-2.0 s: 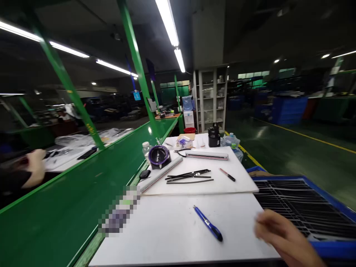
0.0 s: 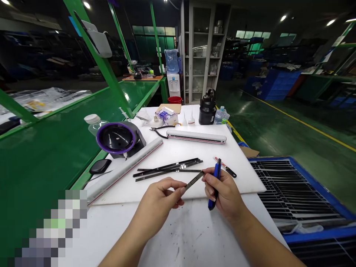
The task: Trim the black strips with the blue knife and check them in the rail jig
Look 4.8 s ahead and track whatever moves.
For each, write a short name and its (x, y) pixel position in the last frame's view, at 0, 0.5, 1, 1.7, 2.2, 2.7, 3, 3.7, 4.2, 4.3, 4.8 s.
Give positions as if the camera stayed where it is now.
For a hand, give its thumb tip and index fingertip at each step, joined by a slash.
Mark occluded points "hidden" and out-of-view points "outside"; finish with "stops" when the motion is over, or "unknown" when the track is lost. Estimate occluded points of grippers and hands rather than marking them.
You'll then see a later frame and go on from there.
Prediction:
blue utility knife: (215, 184) (215, 184) (213, 184) (209, 188) (206, 193) (207, 192) (204, 210) (176, 225) outside outside outside
long thin black strip: (170, 199) (159, 193) (162, 196) (155, 195) (163, 199) (164, 198) (169, 261) outside outside outside outside
left hand: (186, 188)/(188, 189) (175, 183)/(178, 182) (178, 185)/(181, 183) (177, 190)/(184, 185) (175, 199)/(183, 194) (179, 200)/(184, 191) outside/(182, 243) outside unknown
right hand: (207, 174)/(204, 172) (206, 173)/(204, 172) (204, 174)/(202, 173) (201, 174)/(201, 177) (195, 180)/(200, 183) (197, 180)/(201, 183) (190, 199)/(194, 206) (175, 228)/(166, 217) unknown

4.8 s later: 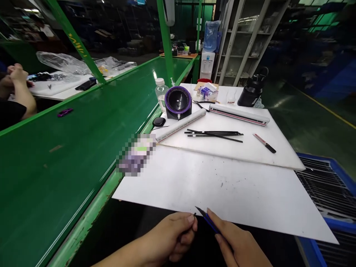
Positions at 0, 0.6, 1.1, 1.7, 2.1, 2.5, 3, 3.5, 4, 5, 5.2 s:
blue utility knife: (211, 223) (217, 227) (217, 230) (217, 231) (221, 236) (219, 233) (220, 236) (219, 235) (219, 235) (217, 234) (221, 232)
long thin black strip: (182, 237) (191, 236) (190, 237) (191, 238) (191, 238) (191, 238) (191, 239) (191, 240) (190, 240) (186, 240) (185, 245)
left hand: (195, 217)/(193, 230) (202, 215)/(200, 228) (202, 215)/(200, 228) (204, 215)/(200, 228) (206, 215)/(198, 230) (204, 216)/(200, 228) (206, 216)/(200, 228) (206, 217)/(200, 229) (202, 215)/(200, 229) (205, 218)/(201, 228) (205, 220)/(200, 231)
right hand: (218, 235)/(205, 210) (228, 245)/(209, 215) (225, 249)/(208, 215) (223, 256)/(207, 217) (226, 260)/(207, 217) (223, 253)/(208, 217) (227, 261)/(207, 218) (223, 255)/(208, 217) (226, 252)/(208, 217) (227, 251)/(209, 217) (230, 249)/(211, 219)

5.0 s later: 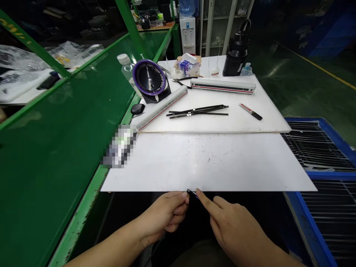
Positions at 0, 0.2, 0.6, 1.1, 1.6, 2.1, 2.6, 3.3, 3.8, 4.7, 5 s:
blue utility knife: (206, 205) (209, 202) (213, 200) (206, 199) (205, 203) (207, 203) stops
long thin black strip: (174, 216) (174, 220) (174, 227) (174, 215) stops
left hand: (192, 194)/(189, 203) (191, 195)/(189, 205) (192, 206)/(192, 215) (184, 191)/(186, 204) (188, 191)/(189, 203) (190, 191)/(187, 207) (190, 191)/(185, 207) (190, 190)/(185, 207) (191, 191)/(186, 207) (190, 191)/(188, 204) (190, 191)/(188, 203)
right hand: (217, 216)/(198, 192) (218, 215)/(199, 194) (223, 209)/(206, 189) (219, 212)/(200, 189) (217, 217)/(196, 192) (217, 218)/(195, 192) (216, 219)/(196, 192) (215, 221)/(196, 192) (215, 219)/(197, 192) stops

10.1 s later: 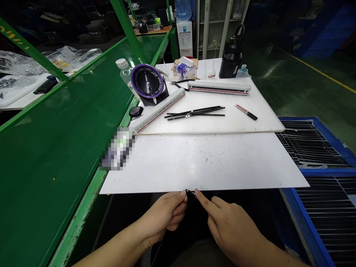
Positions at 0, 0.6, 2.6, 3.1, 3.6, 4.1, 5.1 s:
blue utility knife: (205, 204) (204, 205) (236, 156) (240, 152) (205, 189) (199, 201) (201, 201)
long thin black strip: (172, 218) (173, 218) hidden (163, 161) (170, 210) (172, 215) (173, 216)
right hand: (213, 219)/(195, 191) (212, 219)/(194, 193) (241, 161)/(234, 145) (244, 161)/(243, 142) (220, 200)/(205, 179) (210, 213)/(188, 190) (210, 216)/(189, 191)

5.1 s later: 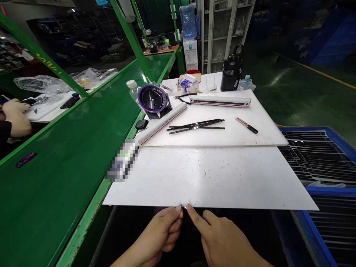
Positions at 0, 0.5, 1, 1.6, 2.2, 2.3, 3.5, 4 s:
blue utility knife: (199, 218) (199, 218) (201, 219) (199, 221) (227, 158) (227, 161) (232, 158) (234, 158)
long thin black strip: (169, 233) (168, 233) (167, 234) (160, 246) (118, 188) (116, 184) (115, 171) (115, 173)
left hand: (183, 205)/(180, 219) (182, 206)/(176, 221) (183, 206)/(177, 220) (179, 212)/(177, 223) (170, 166)/(175, 160) (179, 162)/(187, 157) (195, 157)/(199, 154) (193, 158)/(198, 156)
right hand: (208, 236)/(187, 207) (207, 238)/(188, 207) (208, 237)/(188, 208) (211, 235)/(188, 210) (232, 166)/(223, 148) (232, 166)/(222, 151) (237, 164)/(229, 153) (237, 162)/(230, 153)

